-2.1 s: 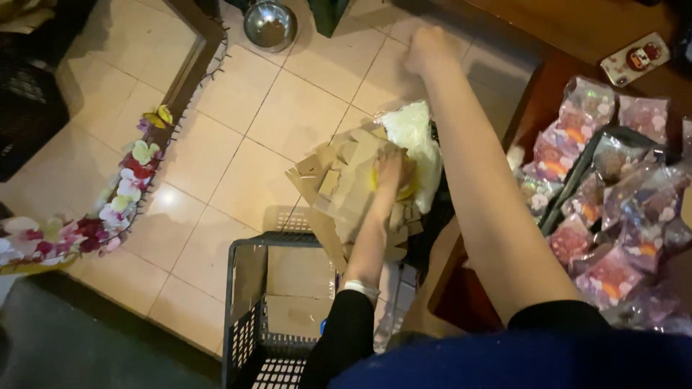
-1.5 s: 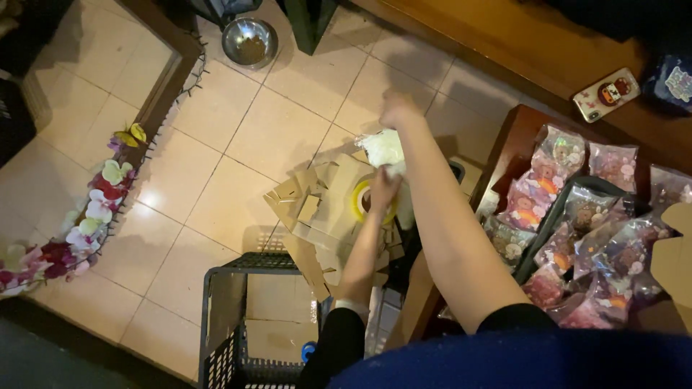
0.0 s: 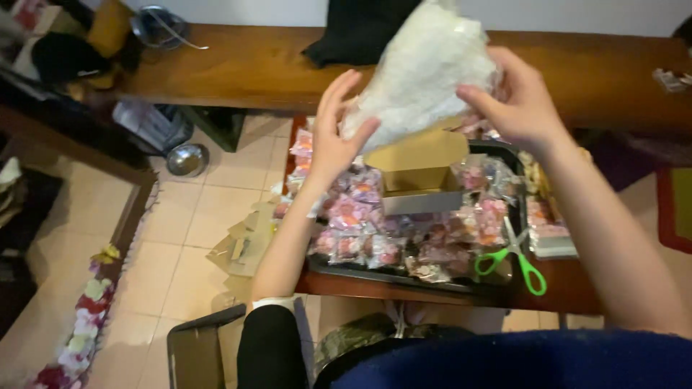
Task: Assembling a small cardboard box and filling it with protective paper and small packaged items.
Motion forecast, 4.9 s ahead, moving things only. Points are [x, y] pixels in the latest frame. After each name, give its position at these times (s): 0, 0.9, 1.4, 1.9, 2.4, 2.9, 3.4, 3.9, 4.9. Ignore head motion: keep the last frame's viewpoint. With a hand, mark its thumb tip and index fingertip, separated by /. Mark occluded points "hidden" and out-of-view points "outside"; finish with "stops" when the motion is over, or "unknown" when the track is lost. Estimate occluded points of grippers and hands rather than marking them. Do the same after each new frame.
clear bag of white shredded paper: [424, 76] [416, 133] [411, 125] [427, 122] [364, 148] [358, 186] [386, 199] [391, 204] [387, 208]
small brown cardboard box: [419, 178] [419, 178] [419, 178] [419, 178] [416, 191] [435, 167] [469, 160] stops
left hand: [374, 118]/[356, 76] [361, 139]/[361, 127] [376, 169]/[370, 133] [391, 153]/[350, 95] [361, 164]/[354, 146] [346, 174]/[337, 143] [382, 174]/[389, 175] [395, 176]/[393, 182] [394, 180]/[400, 163]
right hand: [457, 101]/[462, 66] [460, 169]/[473, 147] [466, 139]/[472, 122] [461, 130]/[487, 87] [426, 199]/[431, 151] [426, 218]/[418, 193] [435, 186]/[436, 175] [441, 179]/[430, 174] [448, 180]/[450, 157]

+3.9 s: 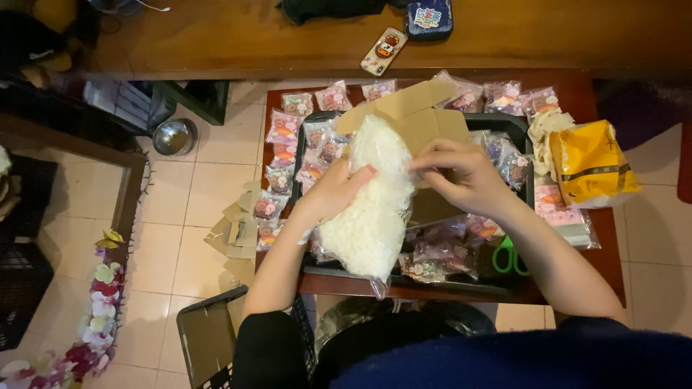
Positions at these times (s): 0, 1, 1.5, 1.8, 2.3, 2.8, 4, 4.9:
clear bag of white shredded paper: [370, 203] [370, 203] [365, 201] [371, 201] [356, 198] [341, 194] [353, 179] [322, 181]
clump of white shredded paper: hidden [425, 162] [448, 149] [451, 151] [457, 142] [438, 154] [421, 183] [437, 175]
left hand: [374, 169]/[374, 173] [374, 173]/[381, 150] [368, 167]/[378, 151] [372, 167]/[376, 144] [358, 168]/[369, 165] [337, 164]/[352, 146] [374, 180]/[344, 123] [402, 214]/[400, 188]
right hand: [423, 176]/[410, 172] [432, 175]/[434, 148] [480, 151]/[482, 143] [448, 186]/[440, 127] [492, 151]/[491, 132] [452, 162]/[437, 139] [446, 181]/[429, 158] [462, 148]/[468, 134]

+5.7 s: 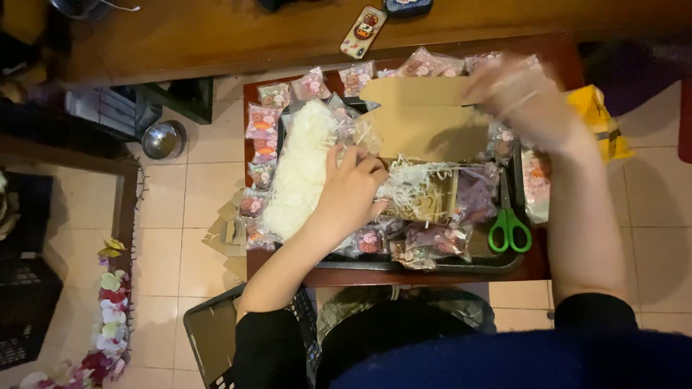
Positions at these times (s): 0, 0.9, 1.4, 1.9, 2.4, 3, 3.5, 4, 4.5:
clear bag of white shredded paper: [301, 171] [301, 171] [301, 171] [301, 171] [301, 171] [301, 171] [301, 171] [310, 176] [325, 181]
clump of white shredded paper: [413, 184] [410, 180] [415, 168] [411, 187] [422, 180] [426, 172] [421, 169] [416, 162] [410, 162]
left hand: [383, 207]/[383, 180] [383, 203]/[386, 166] [376, 199]/[379, 180] [371, 195]/[378, 187] [391, 195]/[407, 161] [397, 196]/[409, 167] [409, 197]/[413, 186] [360, 164]/[341, 136] [357, 154]/[356, 136]
right hand: [487, 100]/[488, 118] [458, 83]/[452, 94] [424, 132]/[420, 121] [566, 25]/[550, 36] [452, 84]/[465, 100] [433, 108]/[424, 105] [449, 109]/[416, 92] [420, 114]/[426, 87] [414, 131]/[411, 109]

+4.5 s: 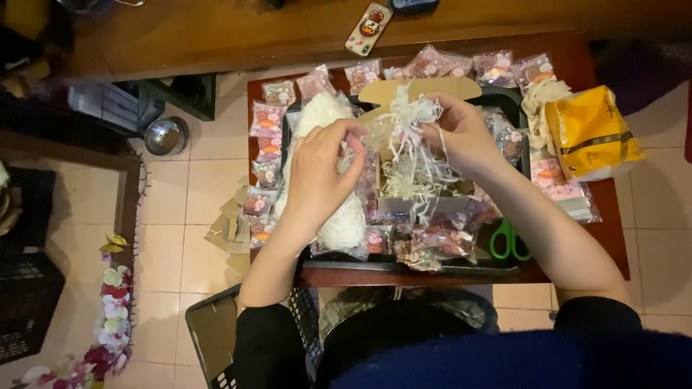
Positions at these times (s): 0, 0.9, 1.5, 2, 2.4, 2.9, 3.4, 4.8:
clear bag of white shredded paper: [329, 178] [344, 195] [349, 194] [352, 200] [350, 194] [320, 167] [303, 168] [288, 166]
clump of white shredded paper: [415, 160] [413, 167] [414, 178] [409, 199] [400, 188] [400, 188] [410, 182] [429, 188]
left hand: [361, 151]/[360, 133] [379, 154]/[376, 136] [392, 148]/[389, 139] [401, 154]/[400, 145] [385, 140]/[383, 133] [285, 101]/[284, 90] [286, 98]/[285, 93] [400, 211]/[399, 198]
right hand: [419, 129]/[416, 107] [413, 148]/[406, 130] [410, 146]/[407, 129] [405, 178]/[382, 148] [396, 185]/[384, 167] [434, 181]/[428, 166] [430, 189]/[426, 177] [460, 195]/[459, 188]

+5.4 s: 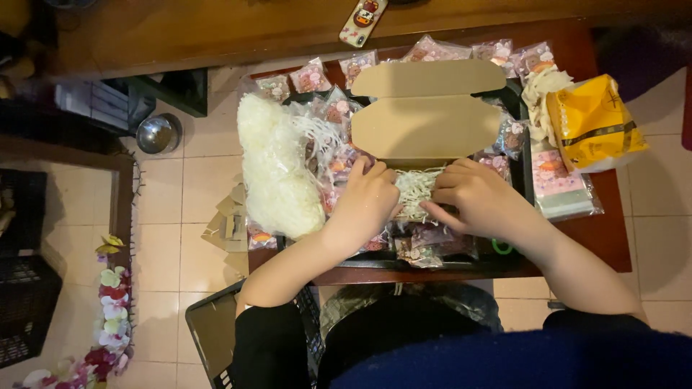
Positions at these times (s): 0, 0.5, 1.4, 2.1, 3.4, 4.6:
clear bag of white shredded paper: [279, 168] [279, 168] [303, 89] [343, 159] [316, 139] [316, 139]
small brown cardboard box: [425, 162] [422, 156] [467, 110] [438, 105] [397, 138] [406, 144]
clump of white shredded paper: [417, 191] [424, 176] [468, 140] [424, 137] [383, 168] [385, 169]
left hand: [396, 208]/[386, 201] [406, 196]/[400, 182] [298, 133]/[287, 90] [361, 203]/[355, 193] [395, 203]/[383, 128] [396, 202]/[384, 129]
right hand: [426, 208]/[439, 204] [434, 219]/[420, 193] [466, 194]/[474, 175] [430, 176]/[420, 160] [396, 170]/[385, 151] [402, 186]/[390, 176]

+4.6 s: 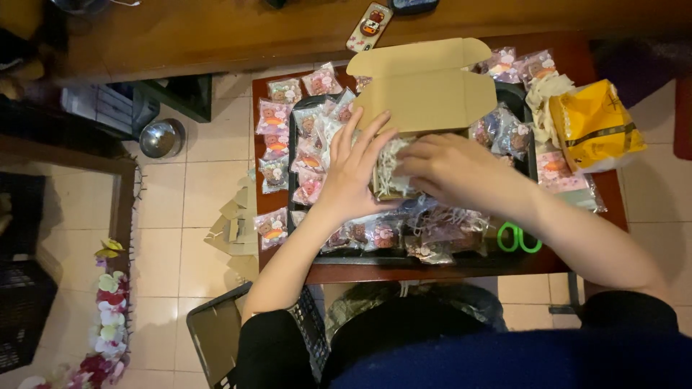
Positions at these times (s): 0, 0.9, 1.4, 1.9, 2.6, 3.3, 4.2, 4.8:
clump of white shredded paper: [396, 168] [406, 164] [405, 162] [402, 163] [421, 167] stops
small clear-wrapped treat packet: [516, 137] [516, 137] [516, 137] [516, 137] [516, 137] [516, 137] [515, 130] [523, 95]
left hand: [403, 202]/[394, 129] [401, 203]/[390, 126] [406, 202]/[389, 126] [406, 202]/[389, 127] [403, 205]/[402, 163] [384, 202]/[405, 147] [393, 210]/[407, 141] [390, 205]/[403, 139]
right hand: [410, 185]/[398, 175] [427, 164]/[415, 153] [424, 213]/[400, 186] [414, 162]/[396, 152] [470, 199]/[444, 182] [473, 206]/[470, 203] [510, 144]/[508, 115] [512, 96]/[525, 71]

